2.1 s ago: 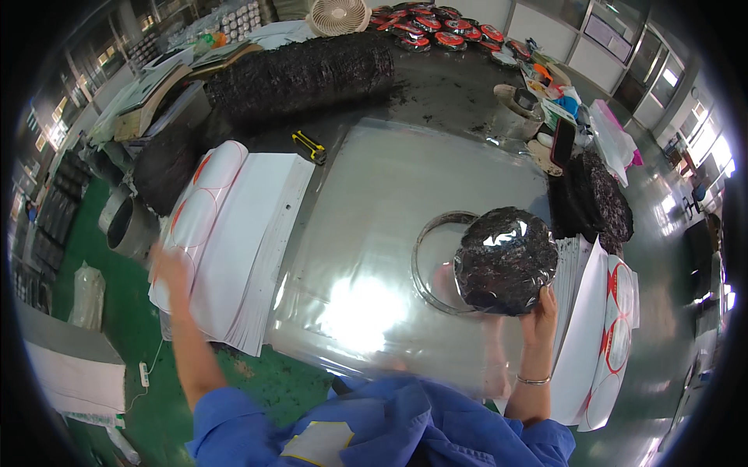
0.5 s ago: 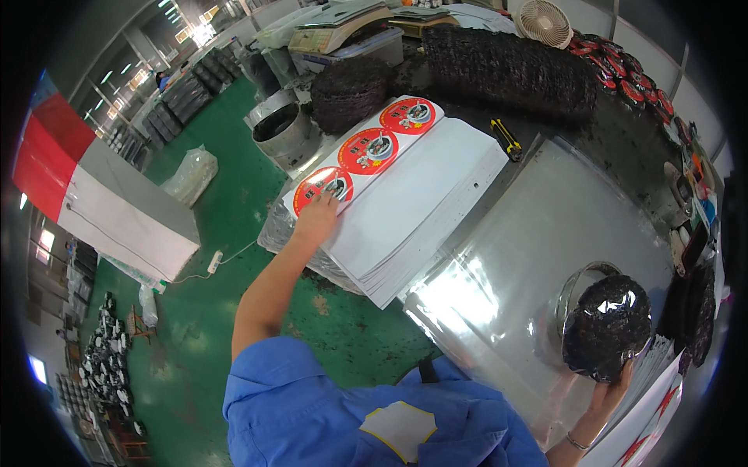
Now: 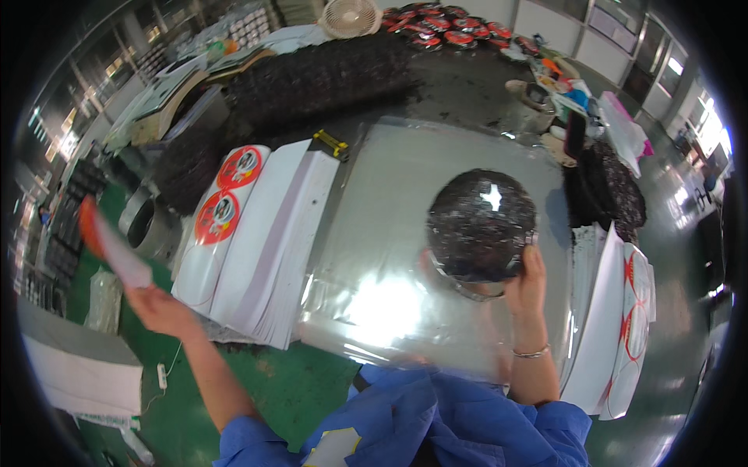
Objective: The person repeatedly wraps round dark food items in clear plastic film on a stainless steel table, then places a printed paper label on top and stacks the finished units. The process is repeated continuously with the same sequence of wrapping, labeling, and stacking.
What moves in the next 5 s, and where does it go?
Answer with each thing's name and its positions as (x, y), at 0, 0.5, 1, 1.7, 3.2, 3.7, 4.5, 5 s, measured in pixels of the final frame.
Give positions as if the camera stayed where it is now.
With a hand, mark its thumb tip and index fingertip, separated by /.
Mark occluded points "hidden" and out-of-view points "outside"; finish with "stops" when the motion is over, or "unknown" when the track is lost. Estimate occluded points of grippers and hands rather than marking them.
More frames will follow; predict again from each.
round red printed label: (111, 243) (493, 232) hidden hidden hidden hidden hidden hidden
metal ring mold: (475, 255) (480, 253) (485, 251) (492, 313) (485, 230) stops
clear plastic film sheet: (432, 245) (432, 245) (432, 245) (439, 253) (453, 252) (465, 244) (454, 240) (460, 233)
round dark seaweed cake: (612, 187) (612, 187) (612, 187) (612, 187) (612, 187) (626, 187) (468, 234) (466, 227)
left hand: (148, 292)/(131, 283) (456, 236)/(460, 200) (431, 250)/(444, 229) (395, 350)/(408, 325) (383, 355)/(385, 346) (385, 333)/(389, 325) (451, 268)/(453, 215) (453, 223)/(449, 208)
right hand: (533, 249)/(522, 233) (535, 256)/(528, 235) (512, 291)/(523, 269) (541, 349)/(525, 341) (478, 343)/(486, 314) (621, 213)/(624, 196) (481, 276)/(483, 220) (462, 271)/(468, 268)

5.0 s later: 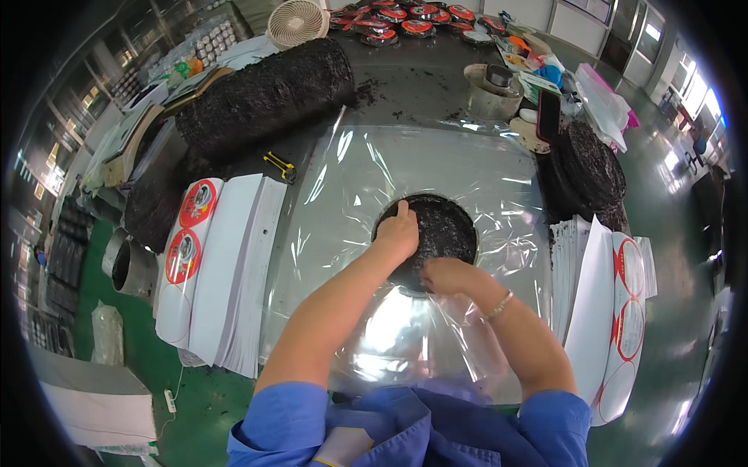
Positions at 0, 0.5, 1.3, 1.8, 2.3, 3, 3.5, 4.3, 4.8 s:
clear plastic film sheet: (418, 248) (414, 258) (427, 244) (436, 252) (426, 262) (422, 270) stops
round dark seaweed cake: (425, 241) (426, 245) (426, 270) stops
round white label with red rim: (630, 329) (630, 329) (630, 329) (630, 329) (630, 329) (630, 329) (630, 329) (639, 321) (419, 263)
left hand: (410, 237)/(405, 222) (424, 330)/(428, 322) (415, 296)/(412, 290) (400, 250)/(416, 236) (412, 263)/(427, 229) (428, 279)/(433, 238) (419, 281)/(422, 238) (414, 280)/(420, 238) (426, 249)/(439, 241)
right hand: (423, 288)/(430, 284) (470, 387)/(462, 359) (446, 284)/(464, 252) (431, 292)/(444, 272) (428, 273)/(440, 273) (424, 259)/(437, 250) (589, 296)/(609, 281) (660, 343)/(662, 336) (452, 308)/(440, 286)

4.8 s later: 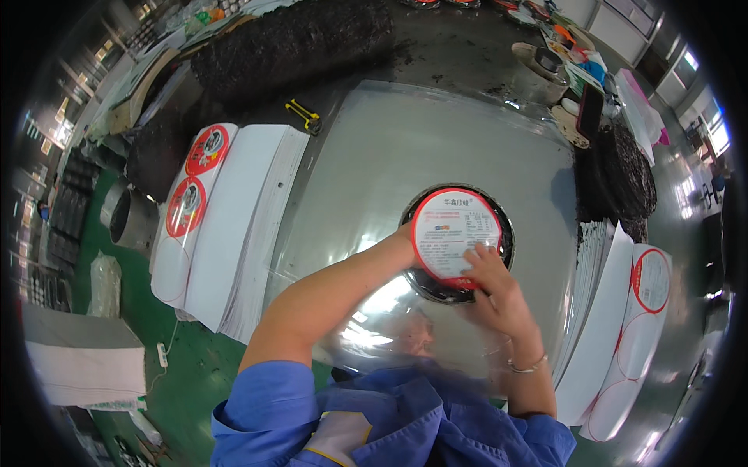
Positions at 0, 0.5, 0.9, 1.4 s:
metal ring mold: (456, 243) (456, 243) (470, 255) (475, 271)
clear plastic film sheet: (456, 243) (456, 243) (470, 254) (529, 300)
round dark seaweed cake: (456, 243) (456, 243) (470, 254) (529, 300)
round white label with red rim: (456, 237) (453, 242) (469, 255) hidden
left hand: (463, 222)/(476, 215) (393, 201)/(398, 187) (415, 205)/(435, 203) (500, 369)/(525, 354)
right hand: (481, 292)/(474, 266) (422, 269)/(427, 222) (541, 248)/(536, 216) (596, 319)/(565, 296)

